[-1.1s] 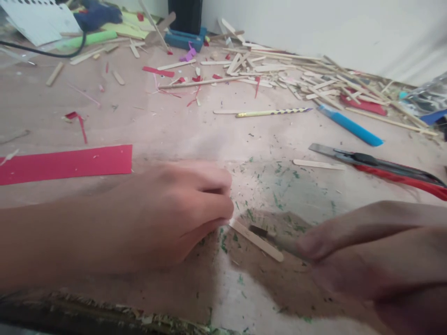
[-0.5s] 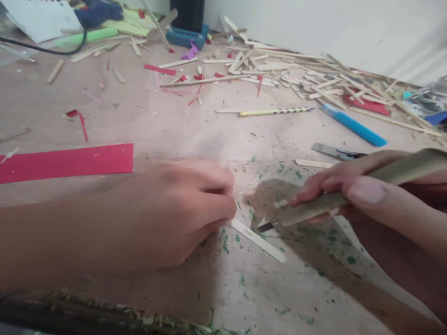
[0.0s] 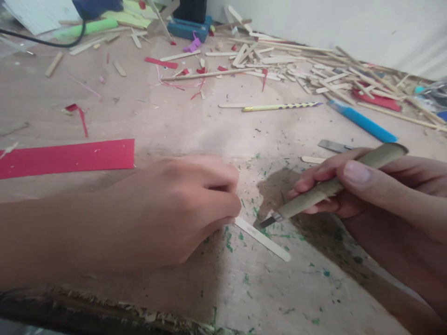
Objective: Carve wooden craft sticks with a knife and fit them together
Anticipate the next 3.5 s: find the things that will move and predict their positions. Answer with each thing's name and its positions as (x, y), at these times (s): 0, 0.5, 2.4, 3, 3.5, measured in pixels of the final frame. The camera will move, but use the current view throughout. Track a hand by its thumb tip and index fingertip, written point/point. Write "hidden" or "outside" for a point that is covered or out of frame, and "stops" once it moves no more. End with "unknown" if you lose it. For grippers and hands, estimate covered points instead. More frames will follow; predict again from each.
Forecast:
wooden-handled carving knife: (328, 188) (314, 191) (300, 195) (347, 210) hidden
flat wooden craft stick: (262, 238) (258, 243) (249, 261) (252, 261) (253, 260)
left hand: (225, 205)/(225, 224) (222, 203)/(232, 222) (227, 203)/(235, 225) (231, 207)/(229, 230) (234, 205)/(236, 224)
right hand: (325, 167)/(332, 186) (293, 156)/(268, 169) (291, 180)/(285, 192) unknown

